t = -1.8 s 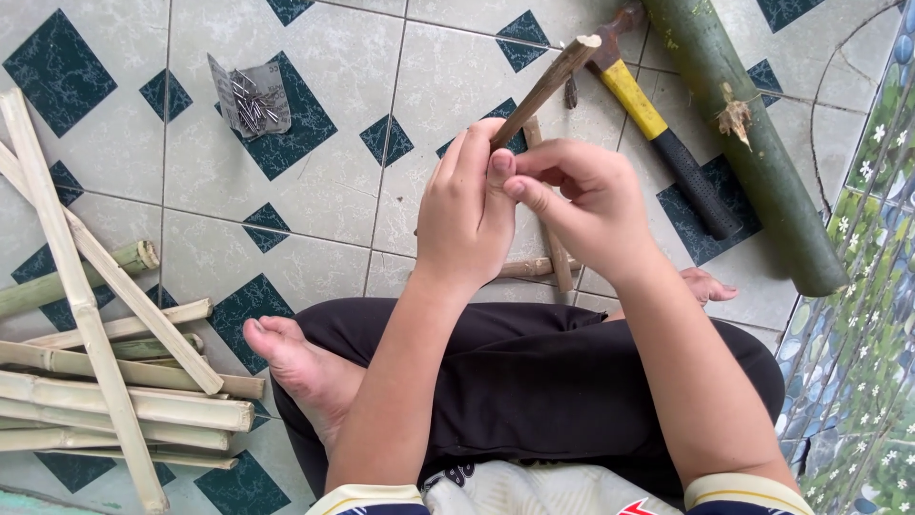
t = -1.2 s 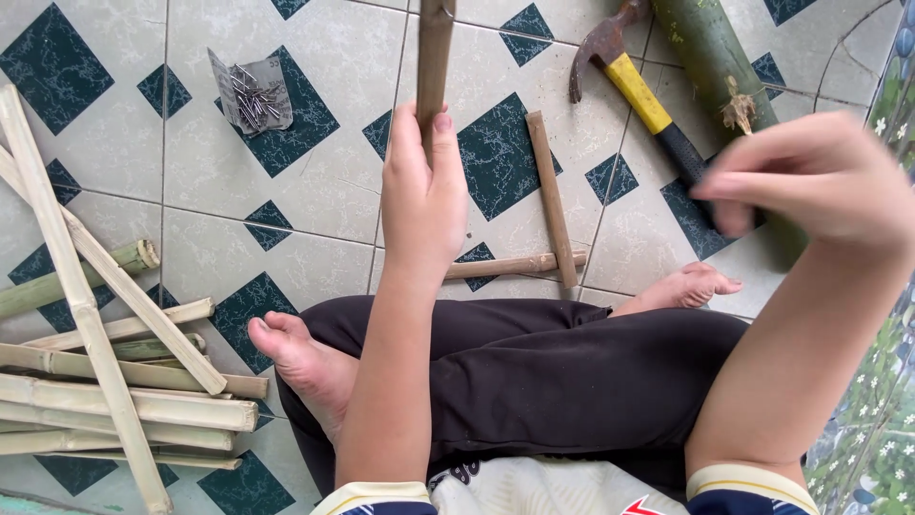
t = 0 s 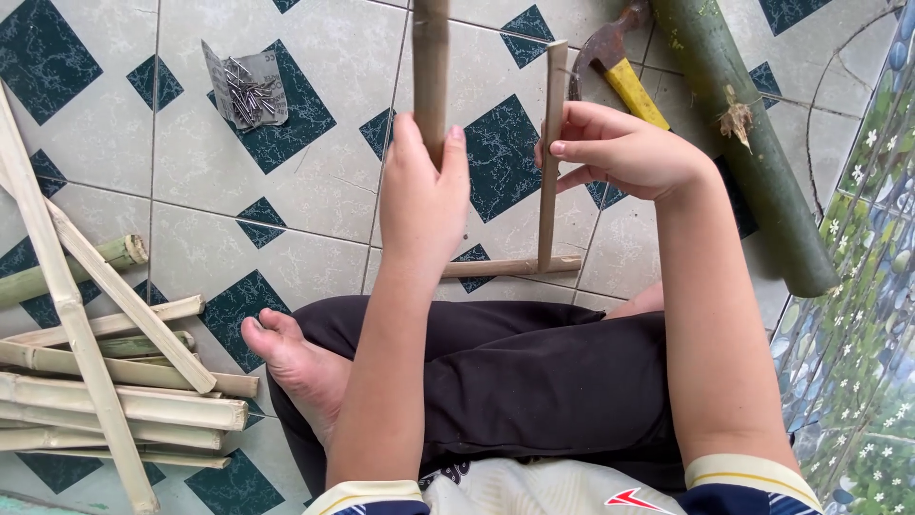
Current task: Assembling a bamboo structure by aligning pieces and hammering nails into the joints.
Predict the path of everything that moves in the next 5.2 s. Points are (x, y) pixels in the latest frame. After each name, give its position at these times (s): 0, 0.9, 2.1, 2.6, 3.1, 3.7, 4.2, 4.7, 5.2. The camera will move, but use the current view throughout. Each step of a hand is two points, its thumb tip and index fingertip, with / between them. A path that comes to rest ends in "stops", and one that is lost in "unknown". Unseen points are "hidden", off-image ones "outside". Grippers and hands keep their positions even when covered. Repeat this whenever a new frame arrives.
wide brown bamboo strip: (429, 114) (428, 143) (423, 134) (403, 110) (393, 32) outside outside stops
brown bamboo strip with nail: (550, 157) (616, 133) (608, 126) (621, 125) (654, 100) (641, 114) (676, 70) (647, 74) (654, 77)
split bamboo strip with pale inside: hidden hidden hidden hidden outside outside (490, 54) (465, 86) outside
left hand: (444, 131)/(427, 116) (445, 153)/(458, 104) (430, 117)/(410, 127) (416, 103)/(391, 117) (382, 63)/(409, 8) outside (445, 73)/(450, 54) (407, 68)/(416, 40) (353, 20)/(365, 9)
right hand: (551, 150)/(529, 138) (578, 98)/(572, 122) (569, 108)/(583, 133) (570, 105)/(583, 129) (588, 103)/(604, 125) (570, 114)/(588, 132) (634, 75)/(635, 74) (621, 80)/(623, 79) (612, 84)/(615, 87)

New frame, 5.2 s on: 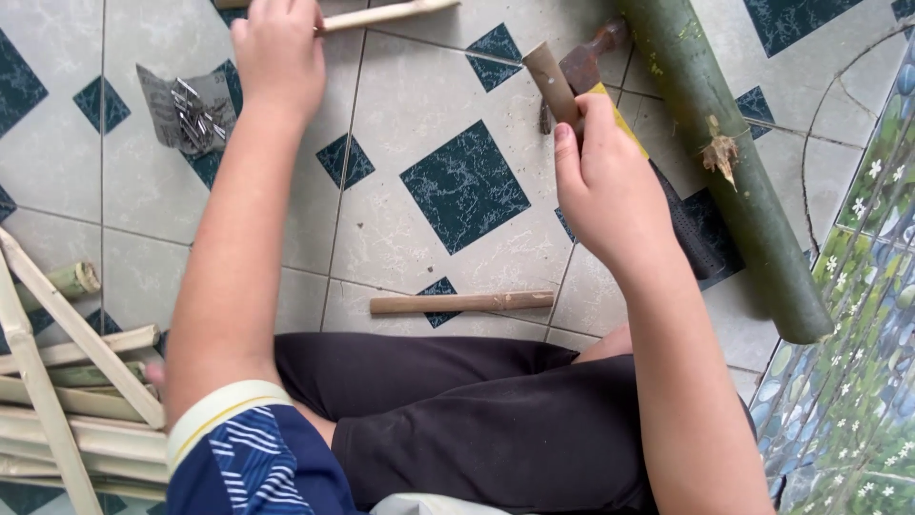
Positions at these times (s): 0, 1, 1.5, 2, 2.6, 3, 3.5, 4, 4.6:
claw hammer with yellow and black handle: (635, 143) (635, 143) (635, 143) (635, 143) (635, 143) (635, 143) (635, 143) (635, 143) (636, 167)
brown bamboo strip with nail: (586, 143) (574, 150) (586, 151) (601, 145) (564, 184) (529, 212) (521, 220) stops
split bamboo strip with pale inside: (365, 17) outside outside outside hidden hidden hidden hidden hidden
light tan bamboo strip: hidden hidden hidden hidden (404, 215) (430, 146) stops
right hand: (563, 130)/(571, 130) (549, 141)/(554, 137) (559, 139)/(560, 124) (575, 130)/(576, 121) (562, 144)/(557, 146) (523, 175)/(527, 192) (525, 181)/(529, 194) (509, 192)/(538, 182) (593, 151)/(623, 128)

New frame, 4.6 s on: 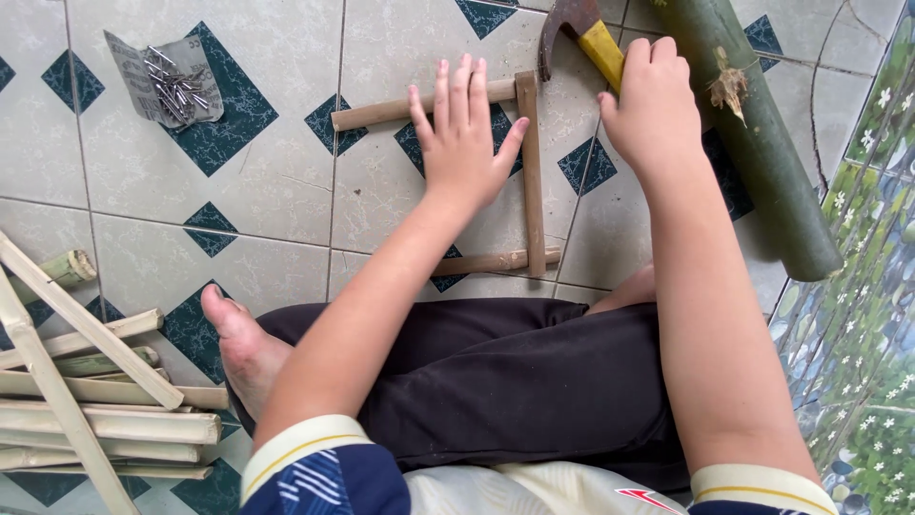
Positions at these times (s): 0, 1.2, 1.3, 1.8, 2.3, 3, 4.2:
claw hammer with yellow and black handle: (646, 107) (652, 98) (664, 107) (749, 101) (720, 107) (661, 176) (615, 145)
left hand: (526, 119)/(482, 63) (538, 101)/(527, 85) (540, 101)/(527, 81) (500, 123)/(526, 74) (539, 102)/(535, 83) (527, 98)/(527, 91) (522, 96)/(520, 103)
right hand: (600, 95)/(631, 67) (625, 74)/(644, 89) (637, 85)/(653, 109) (727, 72)/(728, 119) (692, 70)/(702, 119) (634, 164)/(656, 190) (584, 125)/(617, 148)

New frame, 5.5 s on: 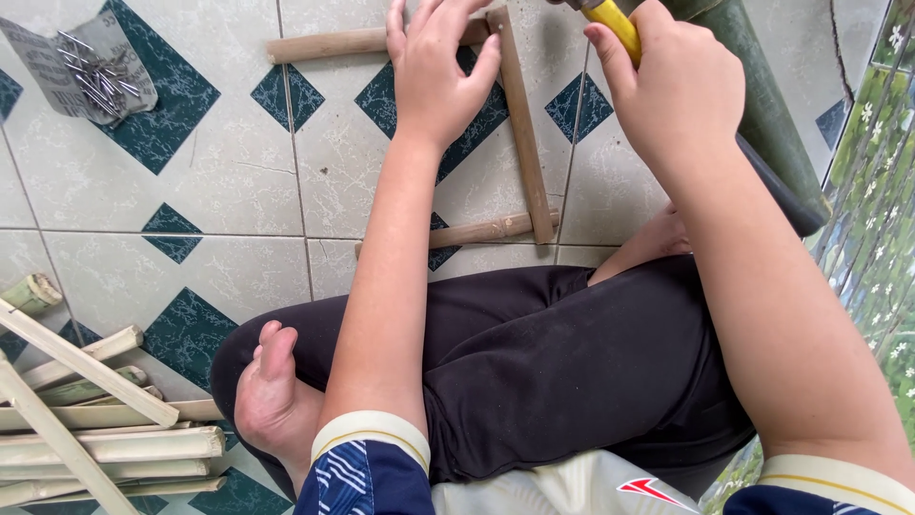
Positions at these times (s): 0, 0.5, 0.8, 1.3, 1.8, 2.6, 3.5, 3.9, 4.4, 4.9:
claw hammer with yellow and black handle: (665, 79) (716, 58) (693, 76) (665, 75) stops
brown bamboo strip with nail: (522, 126) (522, 126) (522, 126) (533, 122) (539, 112) (534, 111) (534, 119) stops
light tan bamboo strip: (380, 40) (393, 60) (398, 58) (406, 53) (408, 58) (403, 57) stops
left hand: (485, 37)/(498, 6) (461, 50)/(478, 23) (470, 47)/(487, 20) (478, 46)/(494, 18) (477, 43)/(492, 16) (469, 42)/(484, 19) (526, 111)/(540, 82) (572, 269)/(582, 231) (509, 284)/(508, 277) (474, 237)/(473, 201)
right hand: (596, 29)/(645, 60) (619, 26)/(659, 16) (624, 42)/(658, 28) (510, 152)/(559, 134) (522, 140)/(558, 128) (522, 140)/(553, 135) (544, 122)/(567, 165) (574, 116)/(604, 141) (583, 107)/(591, 124) (590, 112)/(602, 131)

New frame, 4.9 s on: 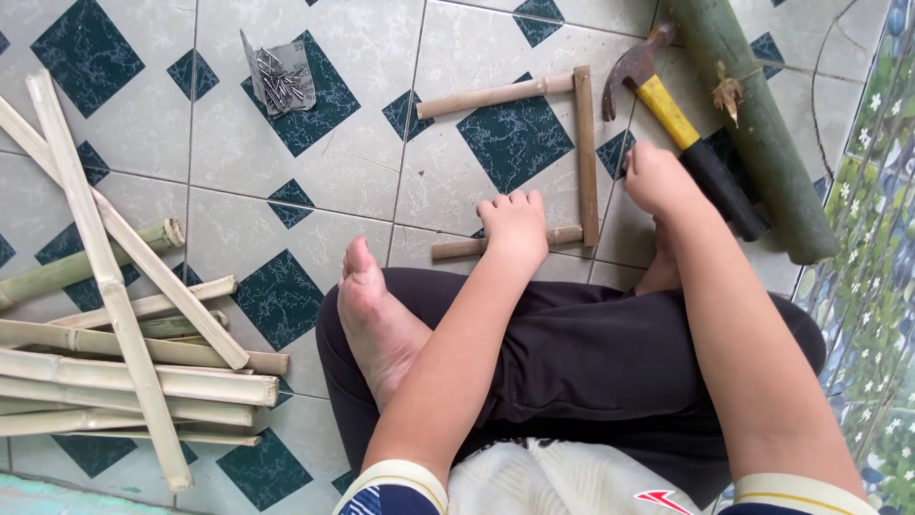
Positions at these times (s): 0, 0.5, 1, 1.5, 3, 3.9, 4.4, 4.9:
left hand: (527, 236)/(528, 210) (537, 236)/(543, 214) (539, 238)/(551, 221) (539, 240)/(557, 221) (538, 240)/(555, 223) (537, 241)/(556, 225) (537, 243)/(555, 225) (558, 218)/(544, 201)
right hand: (625, 155)/(632, 172) (603, 151)/(617, 172) (578, 161)/(602, 175) (579, 165)/(595, 171) (577, 166)/(592, 172) (576, 167)/(592, 172) (576, 166)/(591, 172) (623, 126)/(657, 156)

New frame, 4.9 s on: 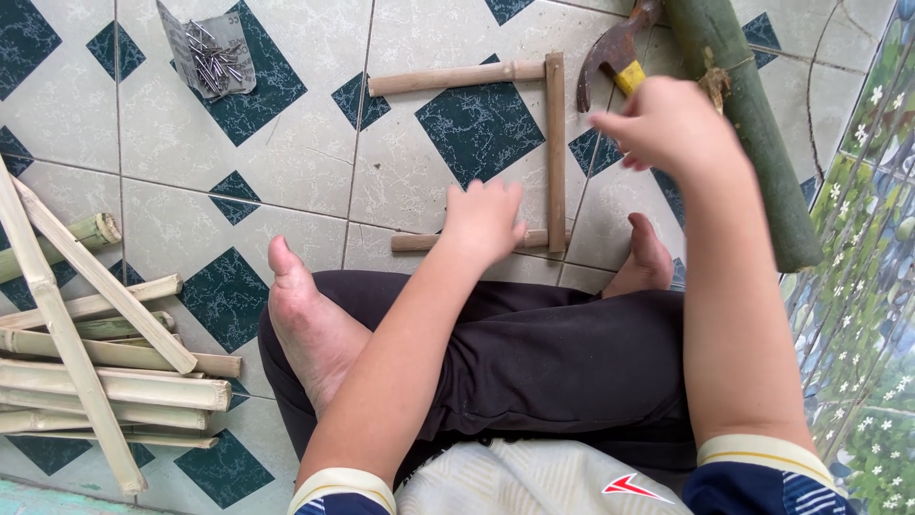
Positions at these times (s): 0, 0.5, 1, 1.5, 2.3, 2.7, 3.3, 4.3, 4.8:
claw hammer with yellow and black handle: (633, 83) (657, 114) (653, 112) (669, 110) (686, 104) (678, 113) (628, 117) stops
left hand: (525, 219)/(511, 198) (587, 117)/(518, 42) (595, 107)/(528, 31) (585, 97)/(531, 35) (559, 70)/(561, 64) (559, 63)/(557, 72) (550, 67)/(549, 72) stops
right hand: (593, 123)/(628, 160) (631, 123)/(674, 88) (636, 118)/(658, 93) (644, 118)/(665, 106) (648, 74)/(676, 105) (640, 86)/(670, 117) (604, 105)/(629, 127) stops

